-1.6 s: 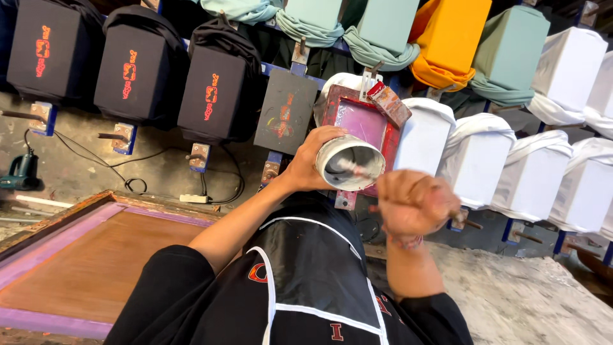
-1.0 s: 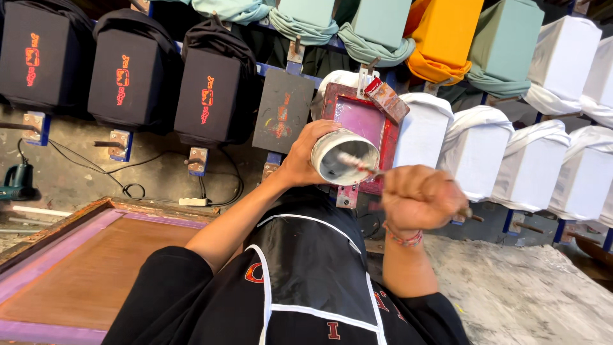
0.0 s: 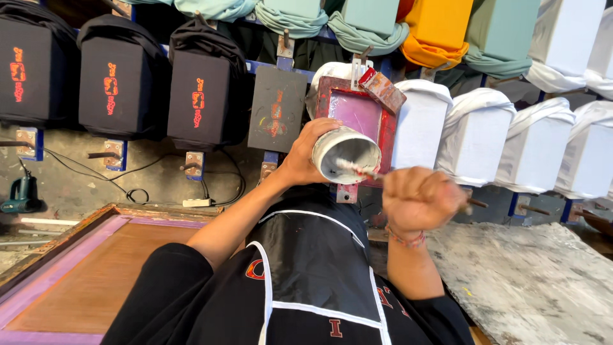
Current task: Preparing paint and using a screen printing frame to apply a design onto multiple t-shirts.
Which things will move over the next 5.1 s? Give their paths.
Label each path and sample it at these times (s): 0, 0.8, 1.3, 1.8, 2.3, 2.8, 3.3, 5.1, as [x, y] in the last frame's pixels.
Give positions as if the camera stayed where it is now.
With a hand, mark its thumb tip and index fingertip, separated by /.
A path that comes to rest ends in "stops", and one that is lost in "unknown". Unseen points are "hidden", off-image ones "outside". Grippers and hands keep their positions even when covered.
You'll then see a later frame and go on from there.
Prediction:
white paint cup: [346, 155] [343, 149] [342, 145] [341, 144] [339, 143] [318, 125] [309, 131] [244, 219]
paint stirring stick: [391, 179] [406, 178] [407, 167] [394, 169] [389, 170] [412, 158] [399, 142] [274, 165]
left hand: [351, 176]/[337, 126] [346, 167]/[333, 121] [341, 152]/[339, 116] [338, 150]/[338, 117] [339, 160]/[335, 114] [323, 146]/[305, 103] [315, 149]/[296, 107] [269, 237]/[215, 208]
right hand: [450, 190]/[424, 205] [466, 179]/[448, 193] [419, 180]/[414, 175] [406, 179]/[402, 173] [421, 184]/[410, 174] [448, 179]/[442, 172] [419, 155]/[420, 152] [450, 189]/[429, 170]

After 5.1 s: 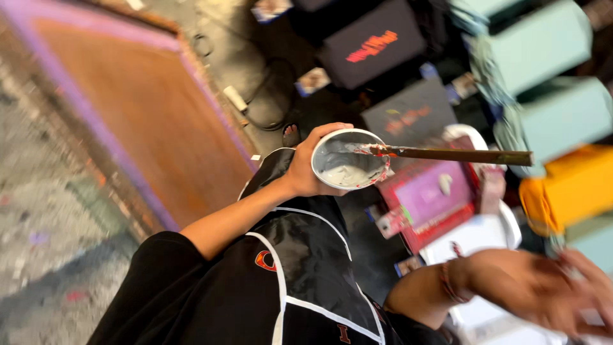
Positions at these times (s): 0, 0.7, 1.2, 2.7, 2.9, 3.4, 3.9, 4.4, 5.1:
white paint cup: [350, 160] [149, 26] outside outside outside outside outside outside outside
paint stirring stick: [426, 153] outside outside outside outside outside outside outside hidden
left hand: [348, 192]/[341, 129] [166, 51]/[102, 2] outside outside outside outside outside outside outside
right hand: [587, 320]/[571, 289] [168, 69]/[158, 20] outside outside outside outside outside outside outside

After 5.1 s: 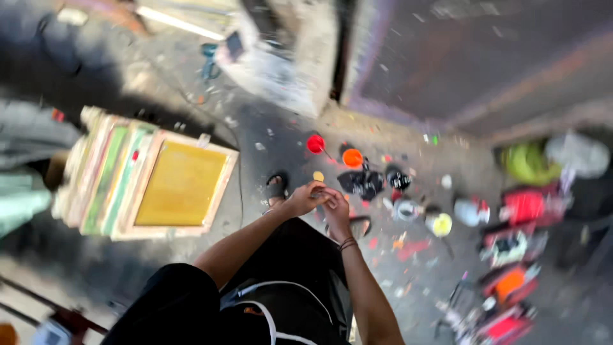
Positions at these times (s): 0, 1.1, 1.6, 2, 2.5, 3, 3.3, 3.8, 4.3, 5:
left hand: [325, 198]/[324, 186] [31, 47]/[26, 37] outside outside outside outside outside outside outside outside
right hand: [319, 199]/[324, 188] [71, 33]/[63, 29] outside outside outside outside outside outside outside outside

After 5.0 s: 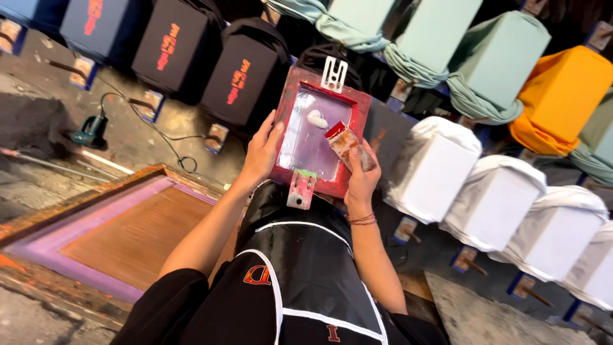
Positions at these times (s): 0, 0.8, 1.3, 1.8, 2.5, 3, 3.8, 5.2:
small red screen printing frame: [320, 133] [310, 114] [310, 113] [314, 113] [312, 109] [311, 108] [313, 105] [239, 83]
small wooden squeegee: [349, 147] [324, 132] [324, 127] [328, 130] [304, 81] [305, 88] [294, 90] [219, 91]
left hand: [283, 126]/[276, 111] [268, 105]/[268, 86] [271, 106]/[270, 86] [273, 110]/[271, 89] [275, 113]/[269, 90] [275, 116]/[270, 88] [275, 116]/[270, 90] [210, 90]/[187, 55]
right hand: [352, 148]/[364, 141] [328, 135]/[348, 130] [334, 135]/[340, 135] [338, 137]/[340, 144] [324, 90]/[317, 86] [325, 111]/[315, 97] [313, 120]/[301, 104] [240, 105]/[288, 95]

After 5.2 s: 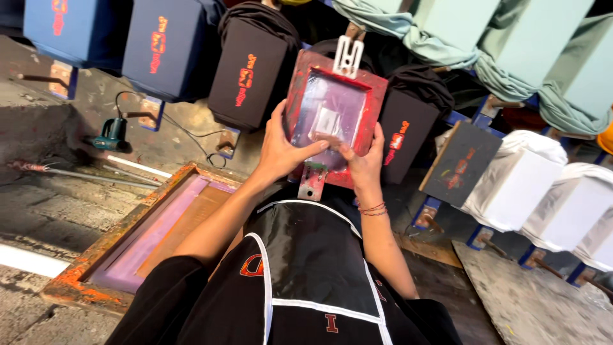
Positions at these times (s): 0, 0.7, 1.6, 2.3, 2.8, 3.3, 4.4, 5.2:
small red screen printing frame: [331, 119] [333, 103] [326, 101] [330, 102] [257, 86] [240, 69] [228, 60] [240, 69]
small wooden squeegee: [329, 143] [326, 131] [325, 104] [324, 132] [258, 114] [238, 99] [218, 77] [235, 98]
left hand: [328, 148]/[283, 99] [317, 136]/[284, 83] [311, 137]/[285, 84] [314, 133]/[282, 80] [244, 110]/[203, 65] [217, 90]/[189, 44] [211, 95]/[194, 43] [205, 94]/[180, 39]
right hand: [336, 144]/[375, 122] [329, 134]/[376, 115] [330, 126]/[316, 114] [329, 142]/[376, 118] [272, 117]/[319, 90] [249, 101]/[299, 83] [228, 92]/[215, 75] [245, 112]/[305, 78]

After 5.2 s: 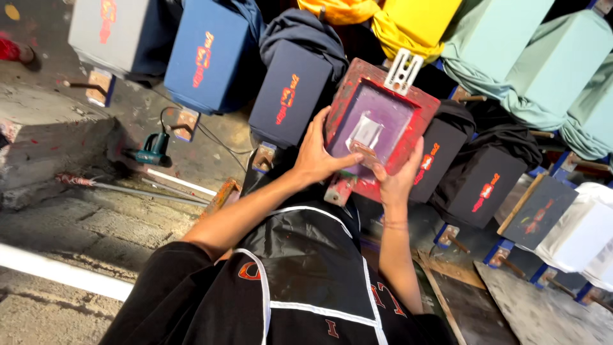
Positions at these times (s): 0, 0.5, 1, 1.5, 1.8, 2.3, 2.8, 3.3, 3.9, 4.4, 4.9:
small red screen printing frame: [376, 130] [292, 97] [290, 89] [288, 89] [285, 89] [285, 84] [284, 88] [286, 89] [286, 83] [285, 87] [226, 76]
small wooden squeegee: [367, 155] [294, 120] [285, 116] [287, 89] [298, 91] [299, 109] [276, 96] [288, 95] [283, 115] [287, 122] [226, 102]
left hand: [362, 160]/[328, 104] [277, 110]/[241, 69] [272, 112]/[244, 66] [264, 107]/[245, 68] [259, 101]/[245, 67] [257, 96]/[247, 65] [254, 95]/[245, 67] [255, 96]/[246, 68] [270, 120]/[246, 65] [271, 118]/[242, 63] [205, 98]/[172, 50]
right hand: [367, 165]/[421, 136] [298, 122]/[345, 102] [292, 124]/[345, 103] [297, 108]/[284, 96] [304, 103]/[300, 97] [296, 111]/[311, 113] [287, 102]/[279, 96] [300, 112]/[286, 101] [292, 134]/[284, 116] [298, 131]/[347, 108] [240, 108]/[292, 80]

